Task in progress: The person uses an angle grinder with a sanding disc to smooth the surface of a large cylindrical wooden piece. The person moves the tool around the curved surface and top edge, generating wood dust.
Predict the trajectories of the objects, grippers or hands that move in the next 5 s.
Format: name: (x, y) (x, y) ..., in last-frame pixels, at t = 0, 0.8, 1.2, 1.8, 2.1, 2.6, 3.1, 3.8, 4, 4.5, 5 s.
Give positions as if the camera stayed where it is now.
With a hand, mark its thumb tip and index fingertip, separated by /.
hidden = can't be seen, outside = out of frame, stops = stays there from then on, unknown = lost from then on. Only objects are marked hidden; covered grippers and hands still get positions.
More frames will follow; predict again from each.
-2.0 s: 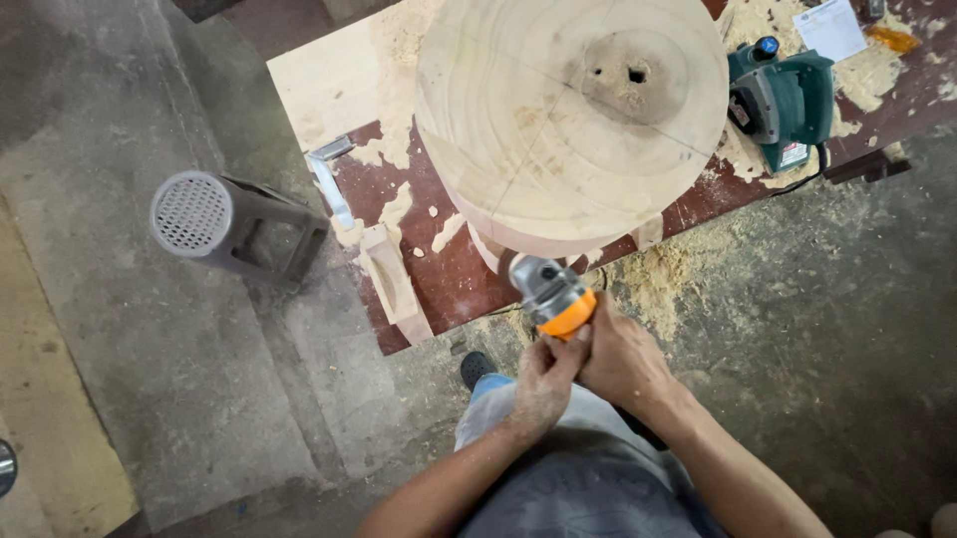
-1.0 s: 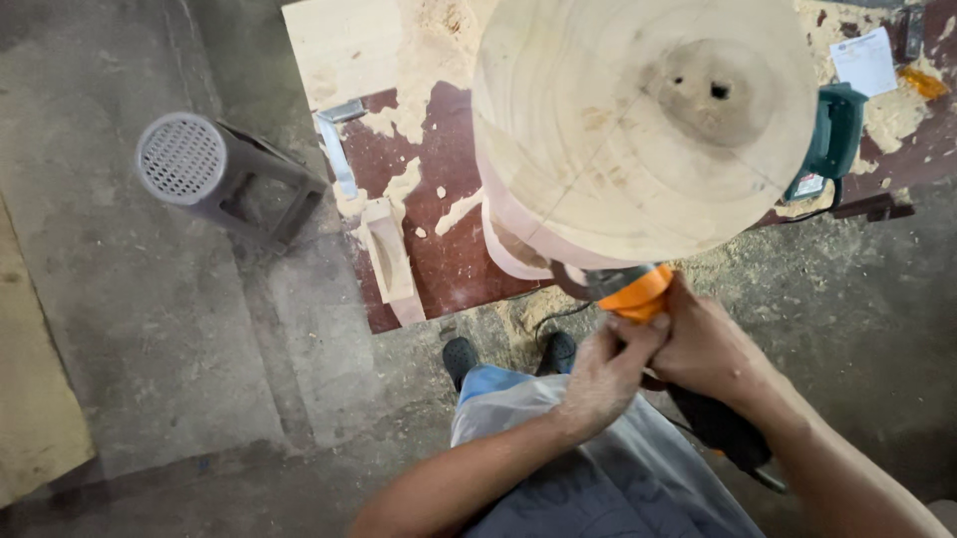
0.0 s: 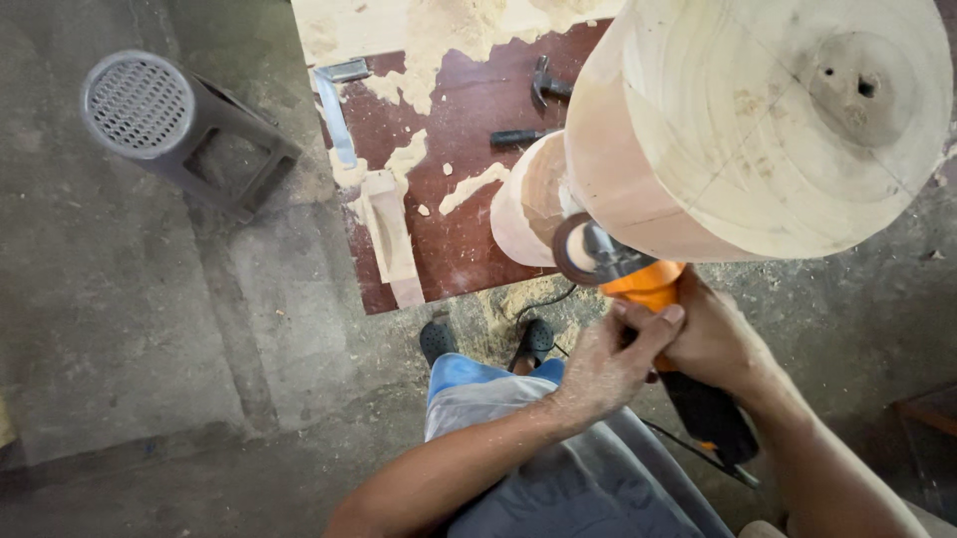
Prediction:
orange and black angle grinder: (648, 285) (685, 282) (664, 281) (658, 276) (625, 264) (672, 299) (623, 287) (561, 299) (609, 288) (542, 295) (602, 292)
left hand: (676, 313)/(663, 337) (721, 297)/(705, 334) (698, 309)/(688, 333) (683, 311)/(672, 338) (648, 291)/(650, 298) (685, 337)/(664, 343) (632, 308)/(625, 322) (563, 327)/(564, 315) (615, 308)/(609, 309) (543, 330)/(542, 310) (605, 317)/(601, 309)
right hand: (621, 305)/(649, 260) (663, 286)/(689, 264) (640, 297)/(664, 256) (632, 301)/(663, 270) (601, 281)/(638, 243) (643, 311)/(682, 297) (605, 301)/(649, 284) (556, 318)/(591, 291) (592, 303)/(626, 282) (533, 324)/(565, 294) (583, 309)/(620, 296)

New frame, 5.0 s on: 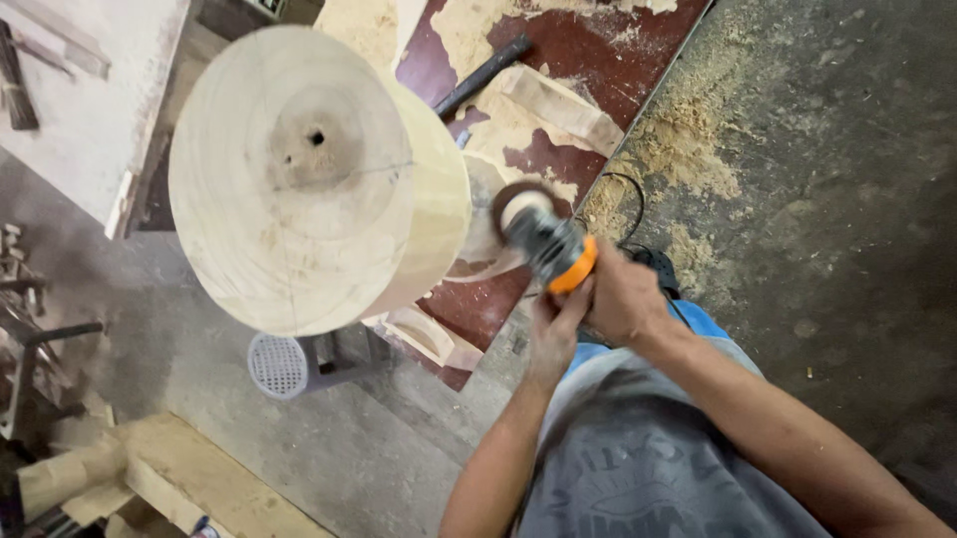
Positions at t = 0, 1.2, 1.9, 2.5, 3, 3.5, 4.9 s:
orange and black angle grinder: (571, 265) (590, 223) (567, 228) (540, 289) (575, 254) (554, 248) (620, 142)
left hand: (587, 285)/(590, 273) (608, 235)/(590, 215) (590, 238)/(579, 214) (566, 303)/(550, 279) (596, 266)/(582, 253) (579, 262)/(558, 243) (439, 206)/(336, 262)
right hand: (562, 295)/(593, 251) (579, 249)/(598, 209) (570, 256)/(571, 210) (550, 310)/(541, 260) (575, 279)/(566, 234) (570, 271)/(564, 236) (609, 155)/(603, 143)

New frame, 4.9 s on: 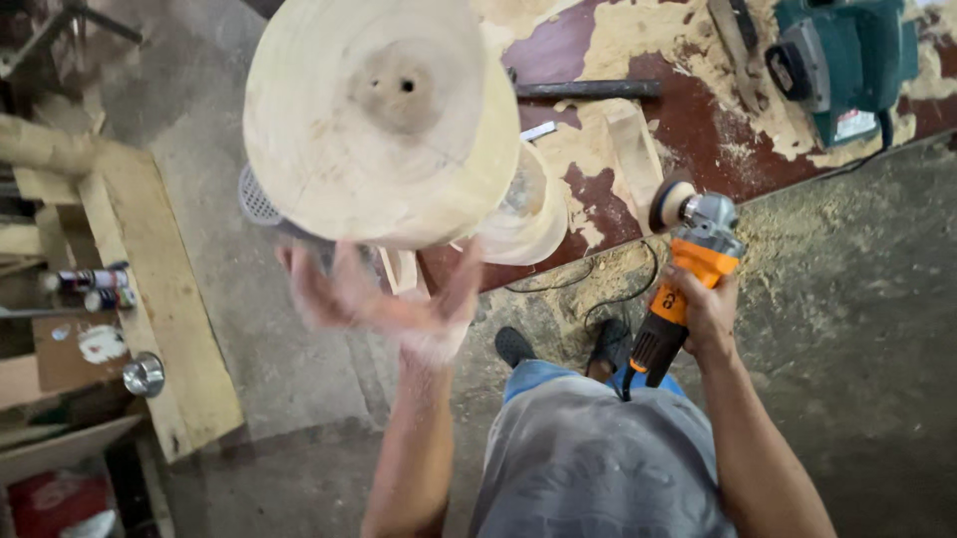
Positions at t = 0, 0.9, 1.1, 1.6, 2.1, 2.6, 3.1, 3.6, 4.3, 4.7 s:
orange and black angle grinder: (694, 269) (690, 300) (686, 303) (645, 313) (555, 321) (533, 315) (546, 308) (610, 280) (599, 272) (581, 283)
large cylindrical wooden piece: (392, 123) (351, 154) (351, 161) (476, 163) stops
left hand: (479, 245)/(347, 245) (405, 247)/(348, 211) (375, 265)/(327, 226) (401, 264)/(347, 209) (551, 405)/(576, 350) (536, 346)/(561, 330) (548, 334)/(572, 320) (623, 324)/(638, 287) (604, 292)/(635, 281) (601, 320)/(613, 303)
right hand: (675, 272)/(679, 256) (671, 297)/(676, 291) (665, 301)/(669, 297) (615, 315)/(638, 299) (519, 346)/(583, 311) (518, 345)/(557, 303) (523, 325)/(557, 274) (563, 291)/(604, 254) (567, 292)/(617, 254) (532, 305)/(579, 262)

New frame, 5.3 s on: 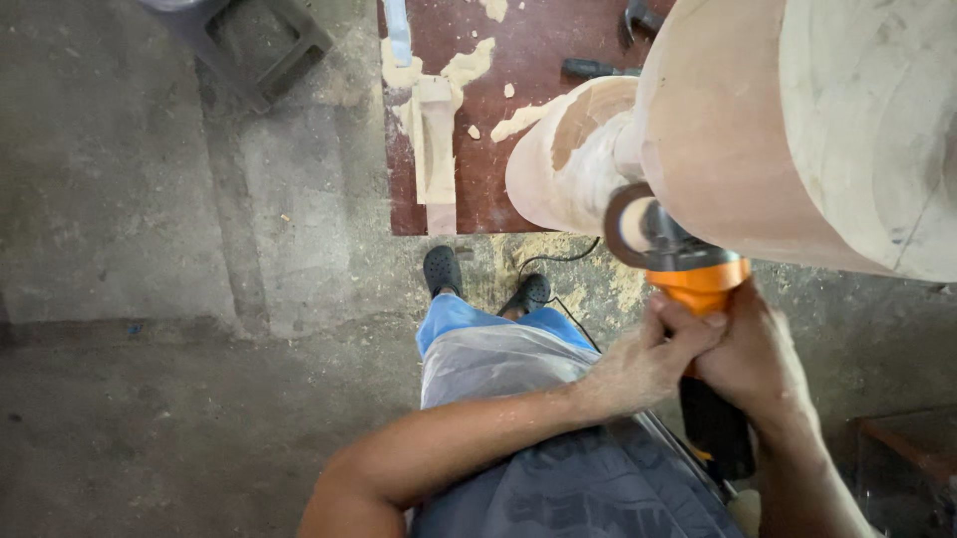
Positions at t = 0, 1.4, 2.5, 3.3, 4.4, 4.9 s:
orange and black angle grinder: (698, 285) (686, 291) (587, 278) (673, 291) (690, 282) (678, 280)
left hand: (690, 350)/(724, 321) (701, 327)/(709, 307) (593, 301)/(591, 314) (682, 322)/(686, 316) (705, 307)/(701, 295) (690, 308)/(694, 302)
right hand: (659, 293)/(701, 266) (649, 307)/(694, 266) (591, 293)/(619, 269) (651, 301)/(706, 270) (658, 284)/(686, 265) (645, 286)/(692, 274)

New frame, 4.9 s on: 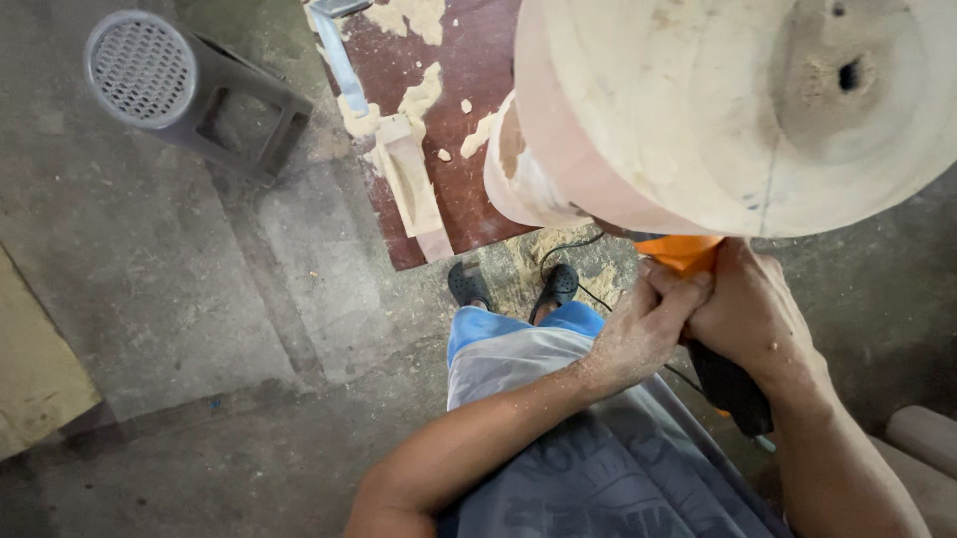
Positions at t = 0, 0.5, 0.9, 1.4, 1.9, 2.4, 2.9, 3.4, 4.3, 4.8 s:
orange and black angle grinder: (682, 256) (694, 261) (649, 271) (636, 282) (677, 273) (641, 275) (609, 270) (649, 275) (685, 290) (620, 278)
left hand: (698, 282)/(705, 273) (709, 310)/(707, 293) (657, 308)/(658, 298) (643, 317)/(652, 302) (678, 312)/(664, 306) (652, 300)/(639, 308) (614, 306)/(620, 298) (647, 309)/(641, 314) (692, 317)/(684, 313) (620, 305)/(606, 322)
right hand: (649, 269)/(697, 245) (655, 274)/(710, 253) (621, 291)/(674, 260) (603, 299)/(657, 275) (643, 285)/(688, 252) (618, 284)/(663, 259) (584, 289)/(637, 266) (616, 284)/(674, 256) (648, 287)/(703, 283) (608, 302)/(654, 275)

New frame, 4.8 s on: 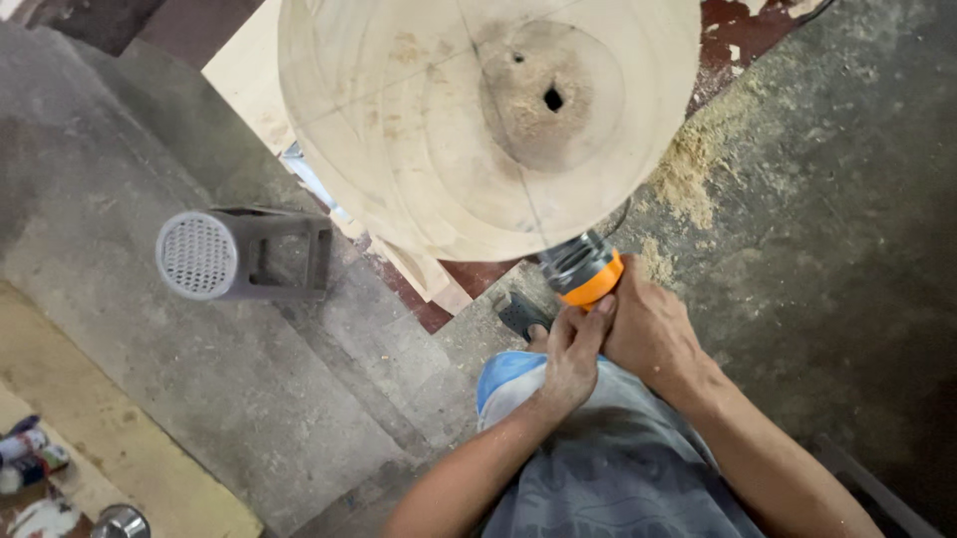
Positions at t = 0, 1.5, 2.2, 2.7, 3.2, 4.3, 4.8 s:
orange and black angle grinder: (592, 281) (603, 256) (563, 274) (496, 271) (502, 267) (535, 284) (532, 283)
left hand: (604, 305)/(601, 324) (616, 275)/(621, 277) (572, 303)/(572, 333) (494, 310)/(512, 288) (503, 300)/(521, 285) (543, 306)/(538, 331) (540, 309)/(550, 300)
right hand: (584, 309)/(620, 267) (587, 287)/(638, 263) (551, 310)/(596, 282) (504, 315)/(535, 284) (512, 310)/(542, 282) (529, 314)/(570, 289) (523, 315)/(567, 294)

